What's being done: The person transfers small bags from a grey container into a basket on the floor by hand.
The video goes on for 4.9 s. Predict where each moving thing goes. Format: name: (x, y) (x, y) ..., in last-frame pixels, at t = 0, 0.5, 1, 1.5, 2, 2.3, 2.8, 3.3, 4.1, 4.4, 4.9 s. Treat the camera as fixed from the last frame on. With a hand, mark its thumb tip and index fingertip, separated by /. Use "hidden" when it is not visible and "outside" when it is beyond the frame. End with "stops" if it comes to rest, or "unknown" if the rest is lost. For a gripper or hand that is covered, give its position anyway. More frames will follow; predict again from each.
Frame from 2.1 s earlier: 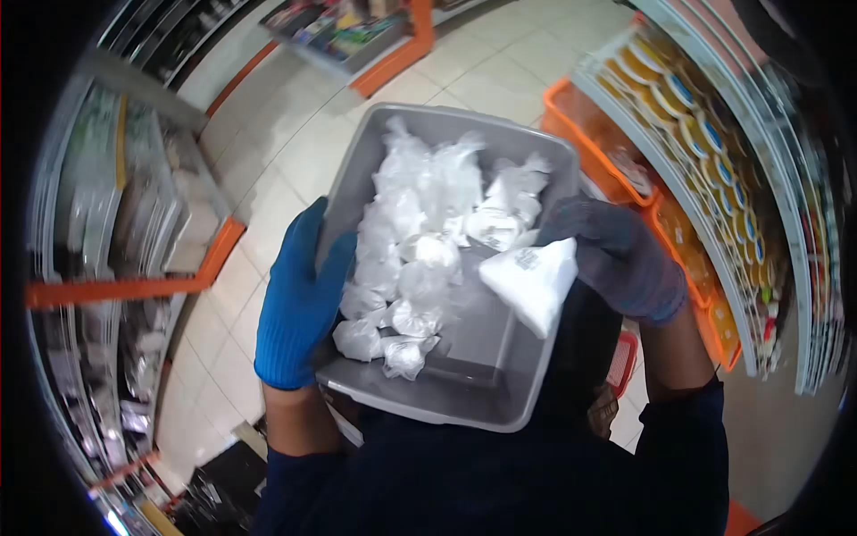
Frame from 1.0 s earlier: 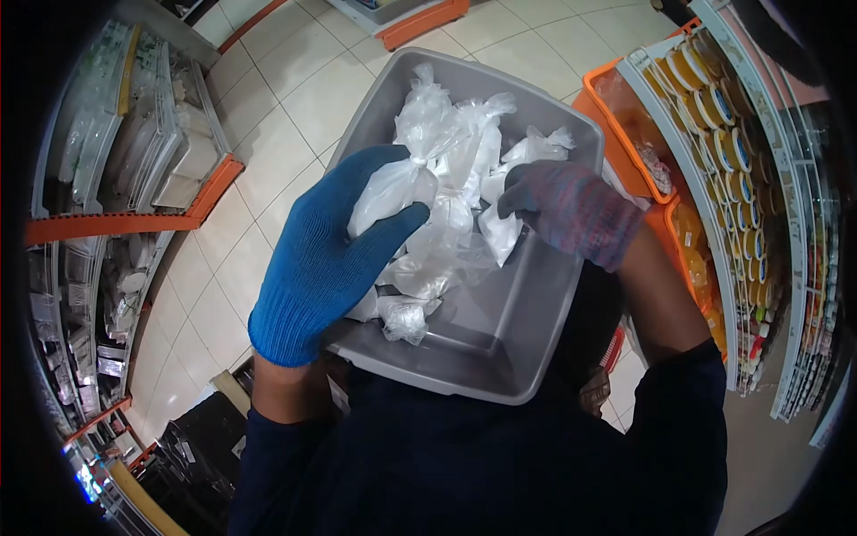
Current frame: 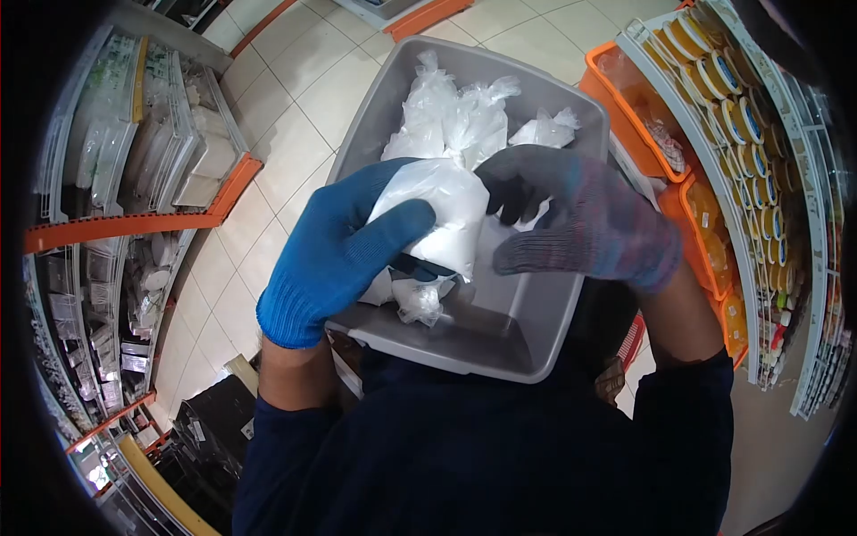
grey plastic container: (466, 214) (466, 214) (466, 214) (466, 214) (466, 214) (466, 214) (439, 194) (389, 177) (431, 175) (421, 169) (413, 159)
red plastic basket: (632, 342) (632, 342) (632, 342) (632, 342) (632, 342) (632, 342) (632, 342) (632, 342) (598, 359) (587, 361) (599, 364)
small knotted bag of white powder: (437, 214) (483, 274) (458, 241) (496, 271) (495, 242) (492, 229) hidden hidden hidden hidden hidden
left hand: (433, 219)/(427, 176) (398, 218)/(431, 173) (424, 254)/(425, 241) (418, 223)/(420, 206) (386, 206)/(394, 194) (370, 189)/(373, 175) (333, 153)/(319, 124) (322, 143)/(293, 127) (379, 143)/(339, 117) (370, 142)/(334, 119) (358, 132)/(321, 112)
right hand: (502, 268)/(481, 181) (529, 275)/(490, 222) (497, 240)/(467, 203) (500, 264)/(505, 241) (508, 249)/(497, 222) (523, 231)/(515, 220) (632, 280)/(648, 256) (576, 292)/(567, 302) (527, 353)/(533, 349) (539, 359)/(546, 353) (577, 312)/(586, 315)

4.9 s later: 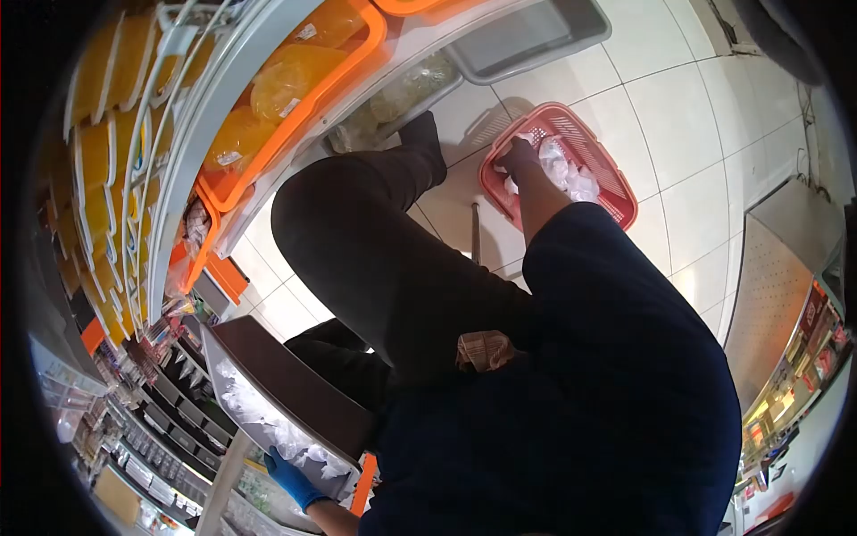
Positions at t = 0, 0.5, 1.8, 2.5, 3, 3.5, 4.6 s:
grey plastic container: (287, 405) (284, 406) (290, 384) (285, 414) (291, 425) stops
small knotted bag of white powder: hidden hidden (541, 176) (231, 434) (320, 445) (299, 441) (313, 471)
small knotted bag of white powder: hidden hidden (562, 206) (227, 476) (321, 456) (298, 447) (281, 463)
left hand: (271, 447)/(268, 447) (268, 446)/(266, 444) (261, 433)/(258, 431) (266, 457)/(253, 449) (275, 457)/(262, 450) stops
right hand: (496, 164)/(510, 142) (502, 165)/(514, 145) (544, 159)/(540, 163) (176, 458)/(201, 441) (310, 449)/(310, 432) (285, 436)/(280, 435) (308, 475)/(310, 464)

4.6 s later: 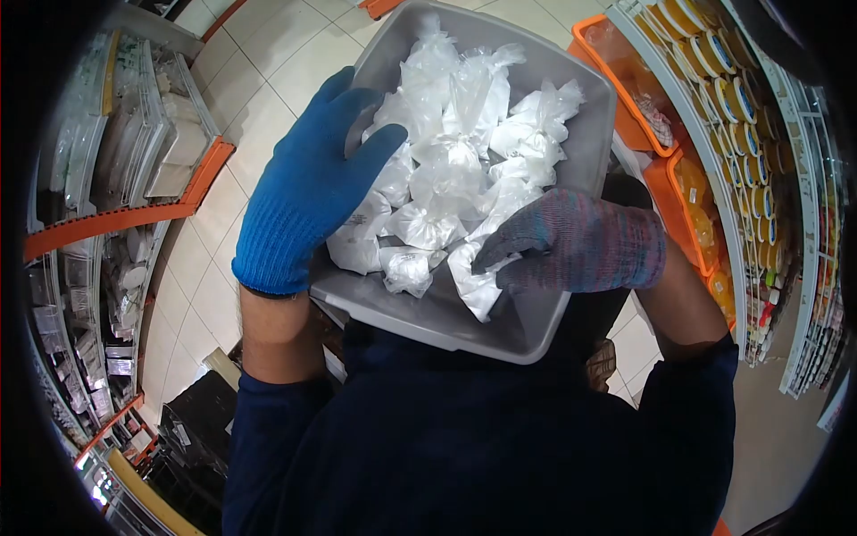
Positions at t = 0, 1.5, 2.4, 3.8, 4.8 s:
grey plastic container: (466, 188) (468, 188) (468, 188) (468, 188) (461, 163)
small knotted bag of white powder: (478, 275) (510, 263) (481, 194) (487, 262) (532, 258)
left hand: (389, 135)/(369, 97) (428, 158)/(403, 77) (430, 190)/(432, 160) (364, 108)/(366, 82) (359, 121)/(328, 104)
right hand: (506, 279)/(486, 264) (551, 232)/(550, 232) (491, 231)/(478, 182) (512, 246)/(494, 229) (639, 341)/(639, 321)

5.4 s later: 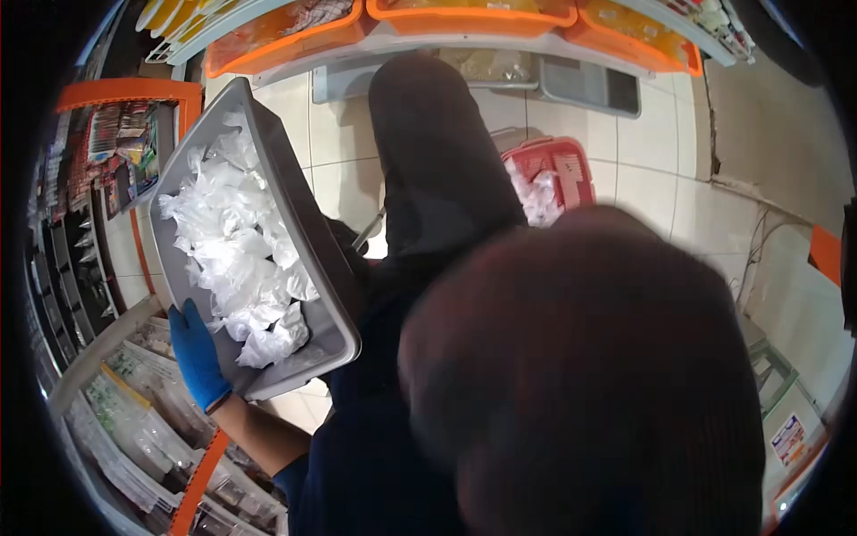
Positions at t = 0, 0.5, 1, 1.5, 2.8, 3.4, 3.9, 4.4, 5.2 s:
grey plastic container: (254, 248) (240, 255) (240, 253) (237, 254) (253, 248) (244, 274) (244, 274) (250, 263) (233, 265)
red plastic basket: (549, 184) (549, 184) (571, 184) (565, 195) stops
small knotted bag of white powder: hidden hidden hidden (534, 185) (368, 114) (194, 328) (244, 335) (325, 324) hidden
left hand: (184, 306)/(174, 304) (181, 310)/(170, 317) (179, 309)/(168, 311) (177, 315)/(166, 308) (183, 304)/(168, 297) (190, 366)/(172, 337) (154, 346)/(144, 334) (183, 319)/(167, 315) (177, 312)/(172, 319)
right hand: (469, 275)/(439, 267) (520, 155)/(515, 168) (485, 200)/(490, 190) (537, 188)/(547, 180) (461, 111)/(429, 113) (167, 313)/(178, 318) (224, 335)/(216, 323) (330, 309)/(332, 303) (483, 178)/(498, 185)

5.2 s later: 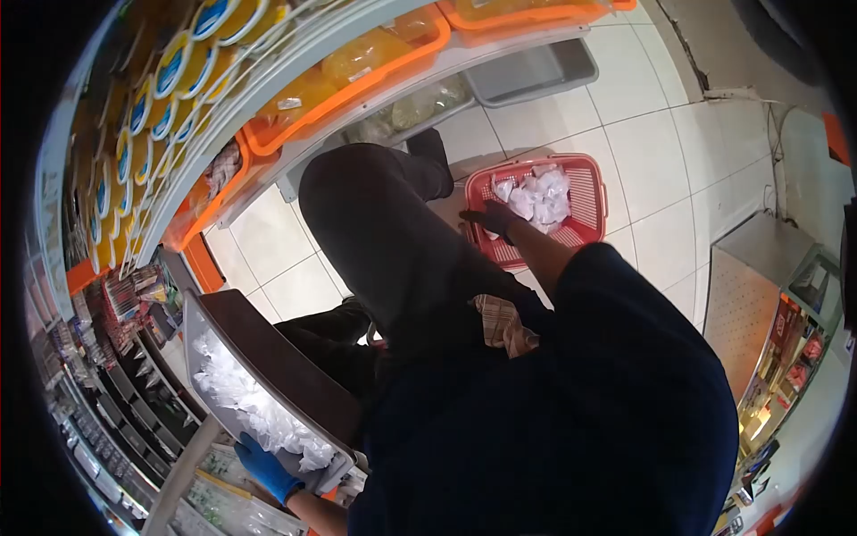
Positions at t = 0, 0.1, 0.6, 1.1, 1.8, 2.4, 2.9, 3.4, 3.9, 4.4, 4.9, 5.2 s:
grey plastic container: (270, 386) (272, 384) (266, 383) (272, 377) (270, 379) (273, 373) (270, 368) (275, 390) (274, 394) (279, 391) (290, 395) (290, 391)
red plastic basket: (536, 209) (538, 205) (562, 176) (544, 195) stops
small knotted bag of white powder: hidden hidden hidden (503, 194) (503, 194) (495, 191) (501, 192) (428, 157) (201, 381) (270, 424) (304, 437) (341, 423)
right hand: (462, 216)/(484, 210) (452, 195)/(473, 194) (525, 239)/(523, 237) (512, 208)/(512, 198) (504, 202)/(506, 189) (488, 190)/(506, 178) (499, 190)/(497, 185) (425, 151)/(419, 141) (184, 395)/(175, 391) (244, 450)/(233, 437) (285, 465)/(268, 461) (317, 449)/(305, 439)

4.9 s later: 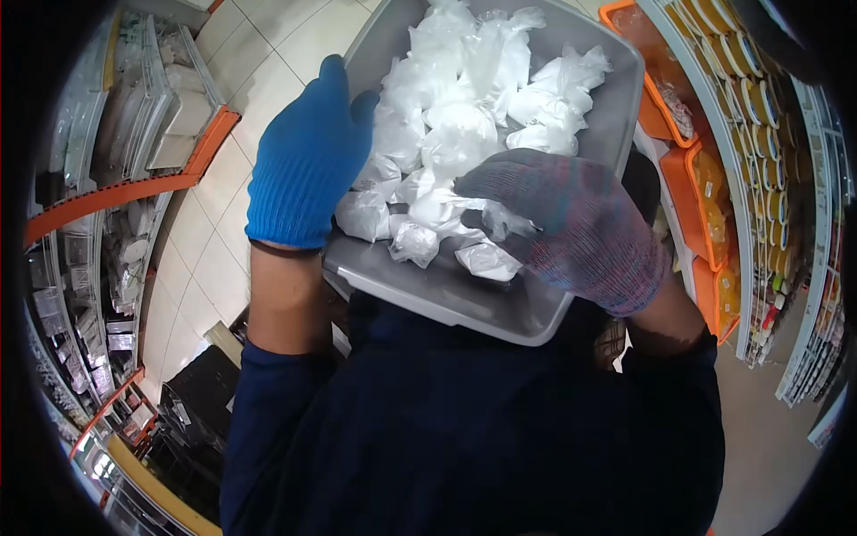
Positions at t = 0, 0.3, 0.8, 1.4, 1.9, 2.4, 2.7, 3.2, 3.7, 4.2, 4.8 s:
grey plastic container: (475, 163) (483, 168) (498, 165) (503, 158) (429, 116) (396, 108) (402, 109) (404, 107) (408, 102) (404, 97) (404, 95)
red plastic basket: (584, 314) (584, 314) (584, 314) (584, 314) (584, 314) (582, 307) (584, 316) (564, 300) stops
small knotted bag of white powder: (439, 205) (437, 241) (459, 237) (425, 228) (401, 222) hidden hidden hidden hidden hidden hidden
left hand: (368, 93)/(339, 74) (387, 100)/(354, 65) (398, 100)/(360, 57) (407, 98)/(369, 52) (344, 69)/(321, 58) (339, 56)/(299, 52) (360, 49)/(312, 39) (363, 46)/(319, 35) (387, 49)/(336, 35) (377, 50)/(334, 28) (373, 40)/(331, 24)
right hand: (492, 228)/(477, 184) (481, 253)/(479, 225) (503, 262)/(501, 237) (487, 253)/(484, 240) (674, 231)/(672, 230) (572, 252)/(568, 261) (549, 267)/(555, 270) (528, 326)/(529, 321) (577, 272)/(581, 266) (581, 271)/(578, 268) (571, 271)/(569, 265)

